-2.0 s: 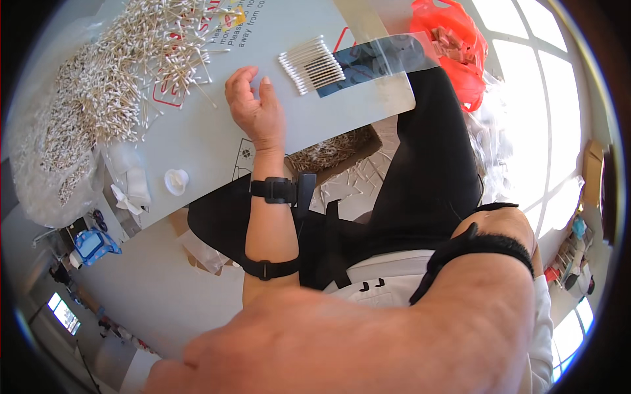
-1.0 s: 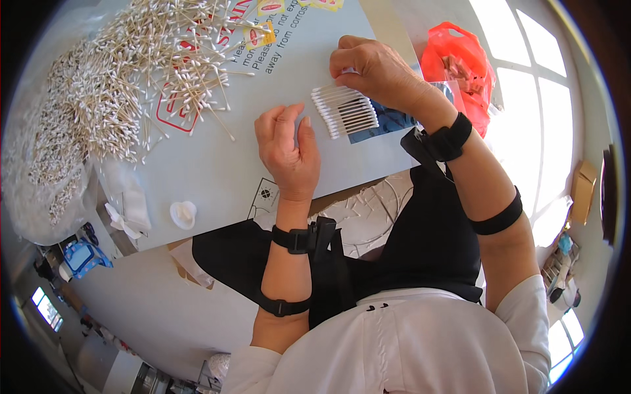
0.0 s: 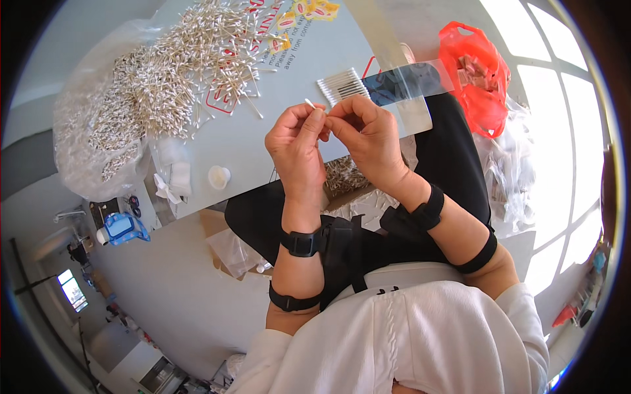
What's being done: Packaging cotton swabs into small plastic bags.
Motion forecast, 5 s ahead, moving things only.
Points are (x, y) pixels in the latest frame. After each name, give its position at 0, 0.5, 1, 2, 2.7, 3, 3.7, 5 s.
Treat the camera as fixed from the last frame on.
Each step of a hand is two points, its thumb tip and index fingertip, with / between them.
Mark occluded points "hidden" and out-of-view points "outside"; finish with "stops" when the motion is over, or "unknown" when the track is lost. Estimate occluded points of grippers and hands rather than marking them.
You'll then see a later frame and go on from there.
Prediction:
single cotton swab: (315, 108) (317, 128) (328, 165) hidden hidden hidden hidden hidden
single cotton swab: (253, 107) (253, 107) (253, 107) (319, 66) (329, 68) stops
left hand: (316, 108)/(319, 108) (316, 124)/(318, 126) (285, 144)/(286, 144) (305, 76)/(302, 73) (368, 122)/(334, 82) stops
right hand: (326, 121)/(333, 122) (326, 136)/(332, 140) (345, 166)/(348, 162) (356, 150)/(359, 149) (378, 99)/(378, 96) (372, 98)/(373, 98) (371, 98)/(369, 92) (364, 86)/(362, 82)

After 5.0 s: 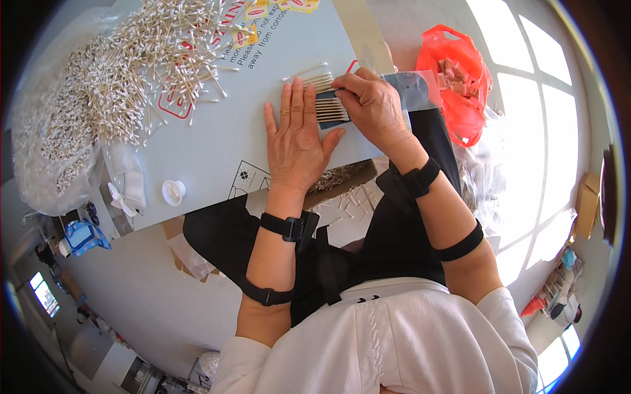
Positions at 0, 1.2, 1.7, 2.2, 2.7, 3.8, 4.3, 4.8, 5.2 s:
row of cotton swabs: (323, 102) (326, 105) (327, 106) (332, 101) (337, 95) (368, 85) (374, 91) stops
dark blue flat strip: (394, 92) (394, 92) (398, 92) (375, 99) (361, 98) (372, 99) (387, 99) (396, 97) (401, 98)
left hand: (341, 130)/(309, 84) (340, 130)/(310, 86) (343, 129)/(310, 91) (350, 125)/(312, 89) (358, 116)/(317, 84) (395, 120)/(365, 78) (366, 101)/(333, 68) (359, 85)/(333, 57) (361, 83)/(333, 57)
right hand: (340, 92)/(338, 86) (318, 62)/(318, 57) (351, 120)/(336, 85) (392, 96)/(400, 95) (373, 95)/(373, 92) (376, 91)/(383, 91) (416, 68)/(419, 70) (391, 80)/(388, 80) (392, 78)/(388, 81)

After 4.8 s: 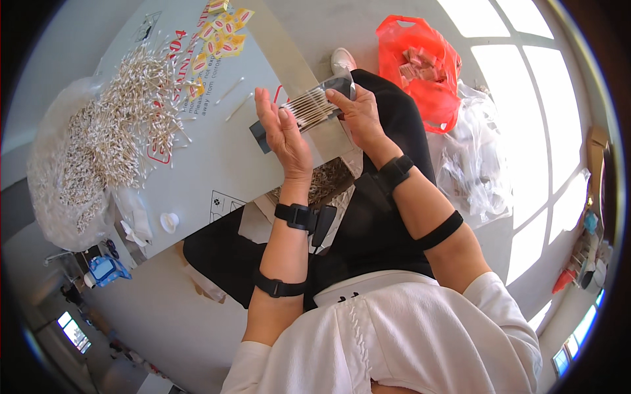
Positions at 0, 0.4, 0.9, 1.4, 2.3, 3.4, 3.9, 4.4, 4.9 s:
left hand: (281, 109)/(262, 89) (281, 106)/(263, 88) (332, 124)/(290, 91) (337, 128)/(293, 89) (294, 141)/(284, 129) (289, 131)/(295, 130) (293, 138)/(290, 137) (300, 133)/(300, 126) (333, 127)/(302, 92)
right hand: (326, 90)/(325, 91) (325, 88)/(323, 92) (343, 95)/(350, 95) (337, 116)/(339, 115) (334, 97)/(336, 89) (328, 105)/(330, 98) (328, 106)/(329, 98) (328, 106)/(329, 98) (328, 100)/(331, 94)

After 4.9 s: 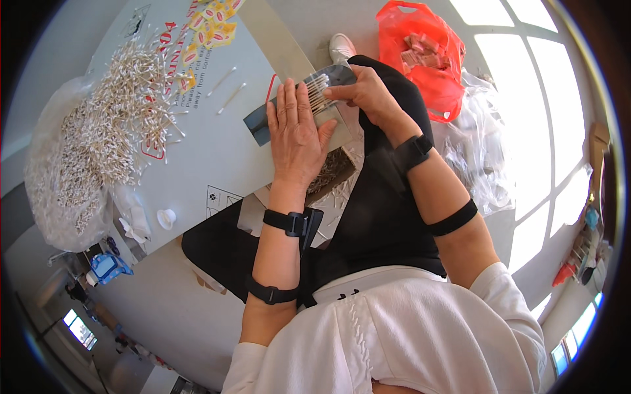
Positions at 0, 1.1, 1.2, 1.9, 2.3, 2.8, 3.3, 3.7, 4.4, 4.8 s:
row of cotton swabs: (314, 94) (313, 97) (314, 97) (310, 102) (305, 104) (300, 104) (307, 100) (308, 96) (301, 100) (301, 99)
small clear plastic bag: (332, 83) (341, 79) (343, 79) (337, 84) (333, 86) (322, 92) (328, 82) (320, 90) stops
left hand: (330, 116)/(297, 81) (304, 106)/(285, 78) (304, 100)/(290, 76) (307, 75)/(304, 74) (300, 80)/(296, 80) (271, 127)/(247, 110) (326, 128)/(293, 93) (322, 125)/(292, 87) (267, 114)/(243, 97) (273, 106)/(249, 89)
right hand: (326, 88)/(328, 81) (349, 100)/(354, 93) (347, 103)/(351, 96) (331, 120)/(331, 112) (324, 123)/(321, 116) (331, 101)/(329, 77) (335, 104)/(323, 90) (327, 76)/(316, 57) (335, 68)/(339, 59) (321, 71)/(319, 75)

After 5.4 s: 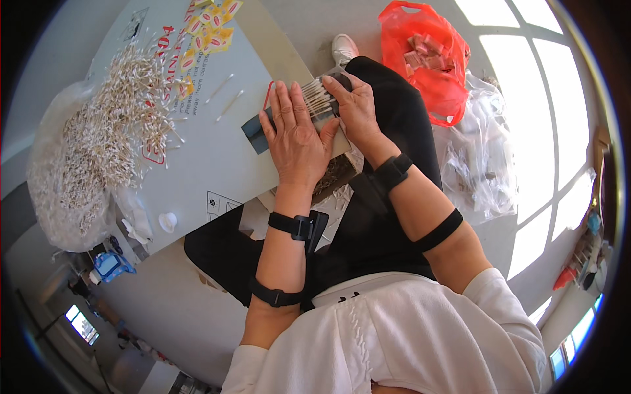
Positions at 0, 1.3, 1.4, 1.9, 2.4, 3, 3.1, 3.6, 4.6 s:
yellow paper label: hidden hidden hidden hidden hidden hidden (192, 60) (202, 50) (204, 59)
left hand: (335, 119)/(291, 86) (296, 126)/(256, 100) (276, 119)/(249, 96) (308, 115)/(263, 85) (326, 129)/(281, 93) (223, 104)/(210, 94) (210, 74)/(203, 67) (206, 52)/(196, 42) (202, 66)/(196, 63)
right hand: (323, 78)/(322, 87) (332, 90)/(334, 96) (332, 90)/(335, 97) (331, 85)/(332, 93) (328, 87)/(328, 92) (351, 79)/(344, 91) (353, 76)/(346, 91) (351, 79)/(349, 92) (334, 90)/(335, 95)

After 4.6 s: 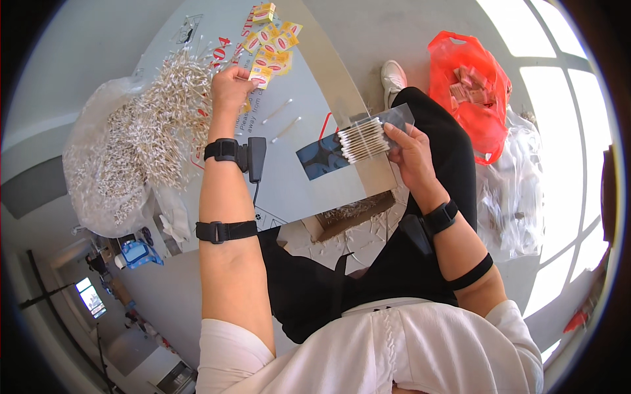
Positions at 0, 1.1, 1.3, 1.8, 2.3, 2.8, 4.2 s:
row of cotton swabs: (363, 141) (370, 138) (370, 140) (363, 140) (349, 146) stops
small clear plastic bag: (381, 132) (385, 130) (385, 131) (383, 132) (364, 138) stops
dark blue flat strip: (354, 144) (360, 142) (360, 143) (360, 141) (338, 151) stops
yellow paper label: (260, 76) (358, 142) (361, 140) (365, 138) (373, 134) stops
left hand: (258, 81)/(251, 78) (349, 133)/(342, 140) (353, 131)/(343, 135) (314, 136)/(306, 141) (289, 122)/(276, 108) (247, 149)/(232, 147) (299, 162)/(269, 137)
right hand: (386, 124)/(386, 129) (377, 122)/(377, 124) (378, 123)/(377, 124) (396, 115)/(400, 110) (318, 158)/(322, 154) (313, 157)/(304, 155) (304, 137)/(298, 118)

